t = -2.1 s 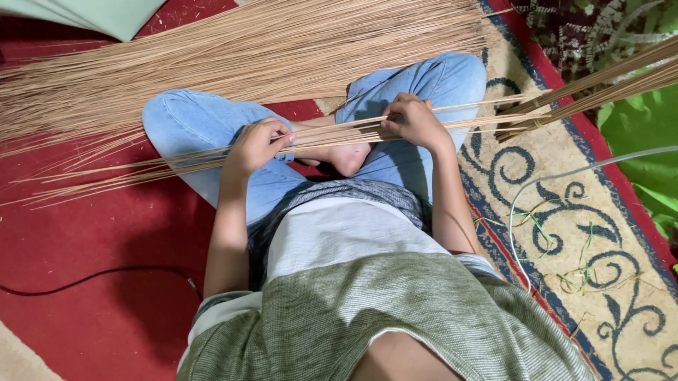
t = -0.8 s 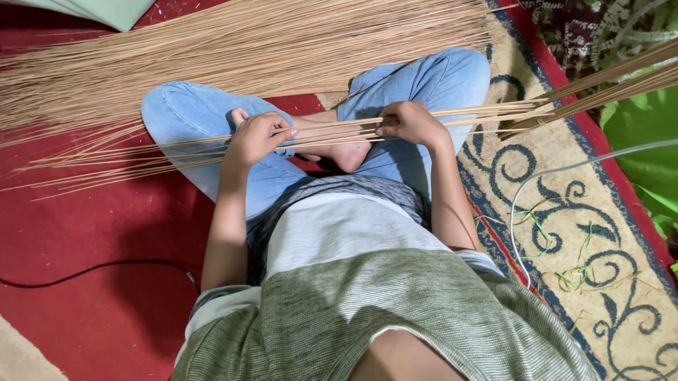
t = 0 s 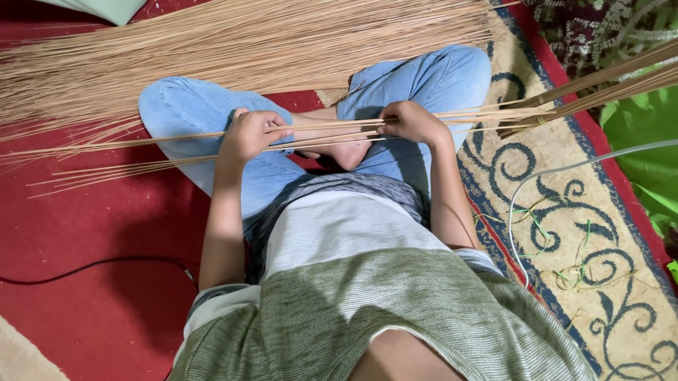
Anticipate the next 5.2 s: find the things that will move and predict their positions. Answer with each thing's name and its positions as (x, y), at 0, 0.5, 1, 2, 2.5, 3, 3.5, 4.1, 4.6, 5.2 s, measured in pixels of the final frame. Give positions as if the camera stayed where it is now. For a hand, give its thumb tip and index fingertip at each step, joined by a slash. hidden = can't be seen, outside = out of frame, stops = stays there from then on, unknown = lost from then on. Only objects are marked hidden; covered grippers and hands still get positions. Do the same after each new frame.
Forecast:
single thin tan stick: hidden hidden hidden hidden hidden hidden hidden hidden (305, 19) (246, 69)
left hand: (289, 134)/(284, 130) (292, 139)/(288, 136) (297, 145)/(291, 140) (292, 148)/(290, 139) (293, 148)/(289, 141) (298, 145)/(296, 137) (288, 59)/(285, 50) (278, 52)/(280, 55) (277, 26)/(267, 23) (186, 82)/(159, 82)
right hand: (378, 134)/(379, 126) (379, 132)/(384, 125) (383, 133)/(385, 126) (381, 130)/(381, 125) (376, 137)/(376, 128) (369, 136)/(369, 122) (385, 29)/(376, 24) (380, 20)/(383, 19) outside/(441, 1) (432, 49)/(445, 44)

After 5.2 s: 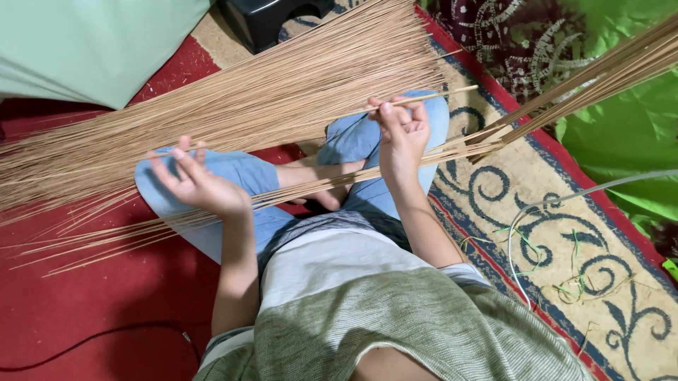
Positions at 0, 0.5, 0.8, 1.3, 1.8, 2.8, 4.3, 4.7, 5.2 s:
single thin tan stick: (228, 138) (195, 155) (194, 166) (189, 169) (190, 171) stops
left hand: (177, 154)/(153, 158) (213, 150)/(209, 134) (261, 151)/(261, 143) (250, 157)/(250, 152) (250, 157)/(248, 154) (248, 157)/(249, 153) stops
right hand: (385, 102)/(396, 97) (379, 117)/(380, 110) (362, 132)/(362, 121) (388, 126)/(375, 120) (374, 129)/(373, 119) (356, 135)/(349, 128) (371, 134)/(365, 129) (368, 134)/(361, 126) (374, 131)/(373, 121)

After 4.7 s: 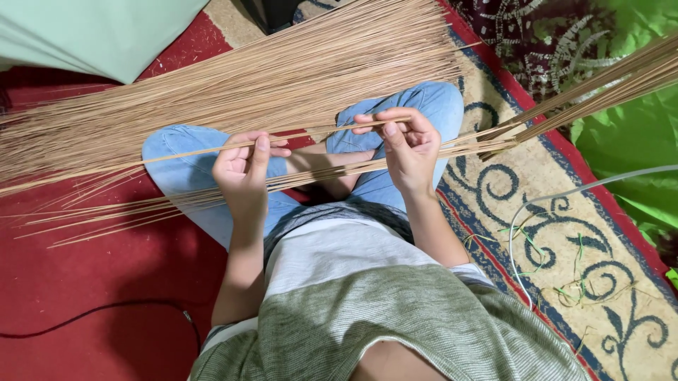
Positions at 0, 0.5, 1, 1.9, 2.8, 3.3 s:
right hand: (387, 122)/(380, 113) (392, 120)/(391, 109) (409, 123)/(396, 115) (403, 119)/(402, 116) (414, 117)/(391, 112) (387, 130)/(387, 118)

